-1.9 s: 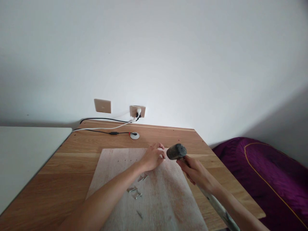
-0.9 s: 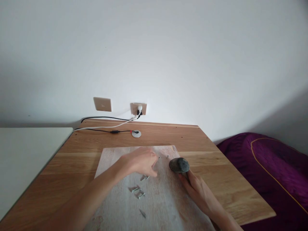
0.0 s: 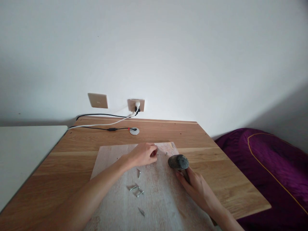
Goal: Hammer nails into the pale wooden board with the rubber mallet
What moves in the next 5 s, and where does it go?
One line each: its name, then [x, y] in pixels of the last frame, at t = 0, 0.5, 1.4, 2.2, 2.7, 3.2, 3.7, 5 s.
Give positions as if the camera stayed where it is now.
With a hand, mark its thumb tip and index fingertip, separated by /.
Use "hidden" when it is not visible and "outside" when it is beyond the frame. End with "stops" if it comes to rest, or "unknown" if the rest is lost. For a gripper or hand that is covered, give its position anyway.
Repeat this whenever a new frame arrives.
black rubber mallet: [180, 164] [180, 164] [180, 164] [180, 164] [180, 164] [180, 164] [180, 164] [170, 152]
left hand: [154, 156]/[154, 157] [155, 152]/[160, 152] [154, 154]/[158, 155] stops
right hand: [179, 172]/[177, 174] [179, 171]/[176, 172] [178, 171]/[177, 172] [178, 171]/[177, 173] [178, 171]/[178, 173] [179, 171]/[179, 175] [178, 171]/[179, 175] [170, 158]/[170, 163]

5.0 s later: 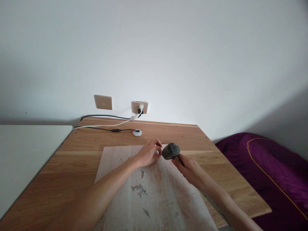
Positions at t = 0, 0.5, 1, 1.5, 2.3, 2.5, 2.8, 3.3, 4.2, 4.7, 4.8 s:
black rubber mallet: [173, 153] [171, 154] [173, 155] [172, 154] [173, 155] [176, 154] [175, 154] [171, 153] [176, 165] stops
left hand: [159, 155]/[161, 156] [159, 154]/[162, 156] [158, 155]/[162, 156] [160, 155]/[163, 156] [159, 155]/[162, 156] [160, 157]/[161, 155] [159, 155]/[162, 157] [159, 156]/[162, 156] [157, 154]/[162, 151] [150, 170]/[153, 164] [148, 175]/[152, 165]
right hand: [173, 159]/[173, 165] [173, 159]/[173, 164] [174, 160]/[176, 166] [173, 160]/[173, 165] [173, 160]/[173, 165] [176, 161]/[177, 168] [175, 160]/[177, 167] [172, 159]/[171, 164] [176, 171]/[175, 175] stops

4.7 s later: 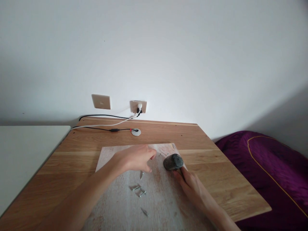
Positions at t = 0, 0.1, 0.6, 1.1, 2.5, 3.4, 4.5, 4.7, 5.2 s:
small silver nail: [141, 175] [141, 175] hidden hidden [153, 153] stops
left hand: [148, 170]/[151, 163] [147, 175]/[151, 165] [144, 182]/[148, 168] [144, 170]/[148, 169] [153, 156]/[153, 155] stops

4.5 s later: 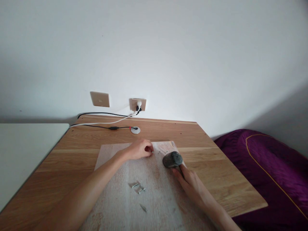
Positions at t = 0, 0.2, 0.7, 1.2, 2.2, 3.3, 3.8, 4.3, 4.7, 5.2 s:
black rubber mallet: [175, 162] [174, 162] [174, 162] [175, 162] [175, 162] [175, 162] [174, 162] [163, 150] [166, 151] [166, 151]
right hand: [174, 168]/[172, 172] [174, 169]/[172, 171] [174, 168]/[172, 171] [174, 169]/[172, 172] [174, 168]/[172, 172] [174, 168]/[171, 170] [173, 168]/[174, 174] [163, 155]/[162, 158] [166, 156]/[165, 160] [166, 156]/[167, 161]

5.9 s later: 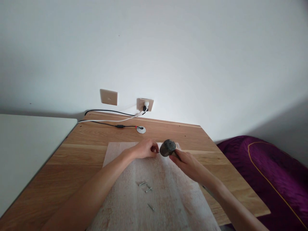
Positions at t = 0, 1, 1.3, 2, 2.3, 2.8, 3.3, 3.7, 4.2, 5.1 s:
black rubber mallet: [169, 150] [178, 165] [178, 164] [178, 164] [178, 164] [178, 164] [177, 164] [178, 164] [172, 157] [163, 150]
small silver nail: [141, 184] [142, 185] [140, 179] [148, 151] [148, 152] [150, 151] stops
left hand: [155, 155]/[157, 154] [134, 190]/[140, 189] [135, 180]/[138, 182] [148, 154]/[150, 156] [148, 155]/[151, 157] [151, 153]/[153, 154] [152, 153]/[153, 154] [150, 153]/[155, 149] stops
right hand: [169, 154]/[171, 160] [178, 170]/[178, 177] [178, 170]/[179, 177] [178, 170]/[177, 176] [178, 170]/[177, 176] [179, 170]/[177, 175] [178, 170]/[177, 175] [179, 170]/[178, 176] [172, 163]/[175, 171] [163, 155]/[163, 160]

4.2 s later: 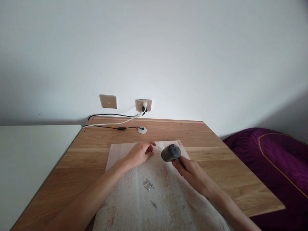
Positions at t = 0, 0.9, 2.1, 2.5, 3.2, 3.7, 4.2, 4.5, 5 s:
black rubber mallet: [173, 155] [163, 149] [161, 150] [161, 150] [161, 150] [161, 150] [168, 160] stops
left hand: [151, 153]/[155, 147] [152, 153]/[156, 147] [151, 152]/[157, 146] [151, 153]/[157, 146] [151, 152]/[157, 145] [150, 152]/[157, 144] [151, 152]/[155, 143] [147, 181]/[149, 177] [146, 182]/[155, 178]
right hand: [173, 161]/[176, 169] [164, 153]/[164, 159] [163, 154]/[164, 160] [163, 155]/[164, 160] [162, 154]/[165, 161] [162, 155]/[165, 161] [169, 167]/[171, 173] stops

